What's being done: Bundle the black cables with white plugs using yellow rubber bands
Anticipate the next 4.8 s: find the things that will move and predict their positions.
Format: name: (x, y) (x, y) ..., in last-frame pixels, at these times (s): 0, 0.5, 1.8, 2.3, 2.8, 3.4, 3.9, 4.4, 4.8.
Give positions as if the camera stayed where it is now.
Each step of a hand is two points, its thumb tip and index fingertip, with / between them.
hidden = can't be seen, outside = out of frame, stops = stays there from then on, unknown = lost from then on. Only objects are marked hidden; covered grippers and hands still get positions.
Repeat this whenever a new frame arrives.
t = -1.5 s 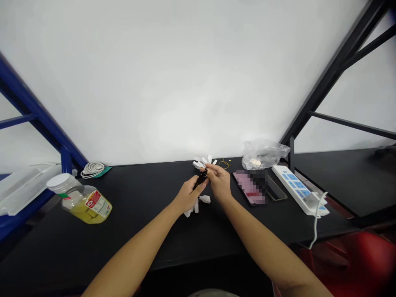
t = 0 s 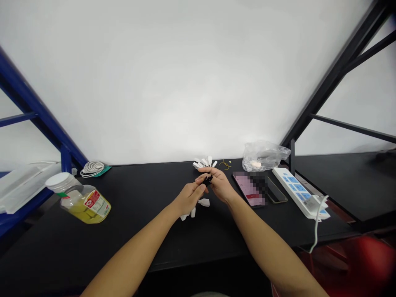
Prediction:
bundle of black cables with white plugs: (199, 193) (195, 193) (176, 174) (178, 171) stops
yellow rubber band: (205, 179) (203, 177) hidden hidden hidden hidden hidden (179, 182) (183, 183)
left hand: (204, 184)/(207, 194) (200, 188)/(201, 189) (182, 177)/(180, 177) (185, 182)/(179, 170) (185, 183)/(179, 170) (185, 182)/(180, 170) (185, 182)/(180, 170) (175, 179)/(181, 172) (177, 183)/(184, 180)
right hand: (205, 174)/(199, 170) (205, 171)/(203, 172) (187, 202)/(183, 191) (187, 204)/(184, 193) (189, 202)/(186, 193) stops

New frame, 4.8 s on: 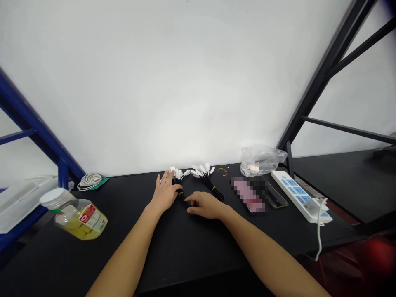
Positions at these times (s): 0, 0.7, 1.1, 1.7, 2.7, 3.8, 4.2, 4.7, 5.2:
bundle of black cables with white plugs: (177, 181) (182, 194) (180, 199) (180, 198) (181, 201) (180, 200) (180, 198) stops
yellow rubber band: (180, 192) (188, 194) (194, 196) (196, 194) (196, 199) (197, 196) (198, 195) (199, 194) (199, 192)
left hand: (175, 192)/(181, 188) (192, 196)/(191, 195) (193, 197)/(186, 199) (193, 197)/(189, 196) (194, 202)/(187, 203) (196, 195)/(186, 204) (193, 192)/(184, 202) (192, 191)/(183, 200) (196, 199)/(183, 200)
right hand: (188, 211)/(185, 203) (193, 200)/(191, 193) (195, 200)/(188, 197) (200, 197)/(192, 196) (198, 204)/(197, 198) (193, 202)/(202, 196) (189, 198)/(203, 193) (189, 197)/(205, 193) (190, 195)/(206, 193)

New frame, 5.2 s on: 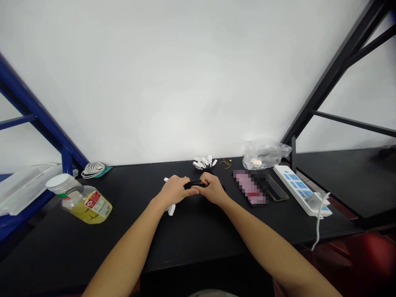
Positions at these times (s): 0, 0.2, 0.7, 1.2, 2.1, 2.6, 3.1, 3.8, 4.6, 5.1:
bundle of black cables with white plugs: (184, 186) (184, 186) (184, 185) (184, 185) (179, 181) (180, 181) (172, 177) (179, 186) (164, 185) (160, 187)
yellow rubber band: (202, 183) (203, 183) hidden hidden (200, 178) (201, 179) (211, 170) (216, 175) hidden hidden
left hand: (199, 189)/(186, 191) (198, 188)/(185, 190) (198, 189)/(187, 190) (197, 187)/(186, 190) (191, 184)/(182, 184) (191, 183)/(184, 186) (184, 180)/(178, 180) (193, 200)/(186, 189) (179, 188)/(170, 192) (186, 188)/(177, 192)
right hand: (194, 186)/(209, 184) (193, 185)/(207, 183) (193, 186)/(206, 184) (192, 184)/(209, 183) (199, 182)/(198, 178) (199, 180)/(204, 180) (211, 166)/(215, 165) (216, 168)/(215, 166) (213, 175)/(214, 174) (214, 177)/(216, 178)

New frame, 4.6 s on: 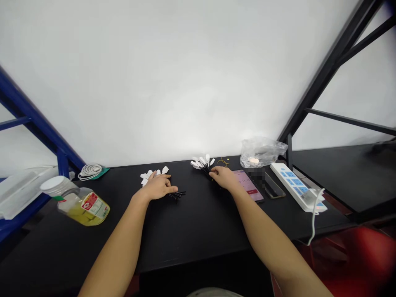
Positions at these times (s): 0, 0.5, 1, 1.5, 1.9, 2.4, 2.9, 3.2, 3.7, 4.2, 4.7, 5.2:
bundle of black cables with white plugs: (162, 185) (158, 187) (150, 189) stops
bundle of black cables with white plugs: (207, 170) (207, 171) (205, 165) (185, 182) (185, 183) (185, 182) (185, 182) (184, 181) stops
yellow rubber band: hidden hidden hidden (192, 184) (193, 186) (193, 186) (194, 186) (194, 185) (200, 185) (201, 185) (201, 182) (201, 182)
left hand: (177, 188)/(168, 192) (184, 188)/(175, 192) (184, 183)/(180, 174) (185, 183)/(191, 181) (184, 184)/(190, 182) (183, 184)/(189, 182) (184, 183)/(188, 180) stops
right hand: (211, 174)/(211, 173) (212, 176)/(214, 177) (209, 171)/(209, 171) (193, 183)/(194, 185) (190, 188)/(200, 187) (189, 187)/(199, 187) (193, 187)/(192, 183) (191, 191)/(195, 188) (191, 186)/(206, 187) (190, 185)/(206, 187) (189, 183)/(204, 184) (190, 185)/(203, 184)

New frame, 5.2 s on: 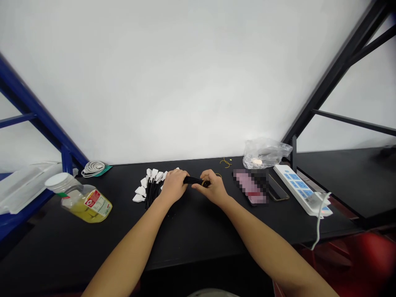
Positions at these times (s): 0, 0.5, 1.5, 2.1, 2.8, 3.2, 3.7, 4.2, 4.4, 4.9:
bundle of black cables with white plugs: (186, 180) (185, 180) (183, 179) (183, 178) (178, 175) (188, 184) (194, 193) (193, 195) (194, 192) (194, 191)
yellow rubber band: (204, 182) (203, 183) (201, 181) (200, 181) (198, 183) (214, 175) stops
left hand: (187, 181)/(189, 180) (185, 181)/(188, 180) (185, 179)/(186, 179) (185, 179)/(186, 179) (180, 177)/(181, 177) (185, 181)/(192, 181) (189, 191)/(200, 191) (182, 197)/(191, 174) (183, 189)/(191, 171) (185, 185)/(184, 173)
right hand: (193, 186)/(206, 185) (194, 186)/(204, 184) (198, 185)/(201, 181) (196, 186)/(207, 186) (198, 186)/(209, 188) (213, 172)/(216, 174) (221, 173)/(216, 169) (201, 183)/(201, 180) (198, 189)/(200, 184) (196, 193)/(203, 192)

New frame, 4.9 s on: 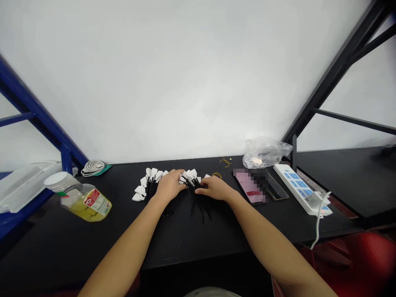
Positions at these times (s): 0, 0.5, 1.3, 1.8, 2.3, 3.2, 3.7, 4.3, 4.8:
bundle of black cables with white plugs: (194, 190) (191, 189) (191, 181) stops
left hand: (185, 184)/(184, 172) (174, 184)/(185, 170) (192, 188)/(189, 175) (188, 184)/(190, 175) (189, 183)/(187, 176) (186, 180)/(185, 174) (187, 179)/(183, 185) (190, 178)/(186, 182) (189, 181)/(187, 175)
right hand: (196, 192)/(203, 191) (196, 190)/(199, 191) (195, 193)/(195, 190) (199, 188)/(197, 181) (198, 190)/(196, 184) (198, 191)/(196, 185) (198, 190)/(196, 184) (200, 189)/(196, 184) (198, 187)/(192, 180)

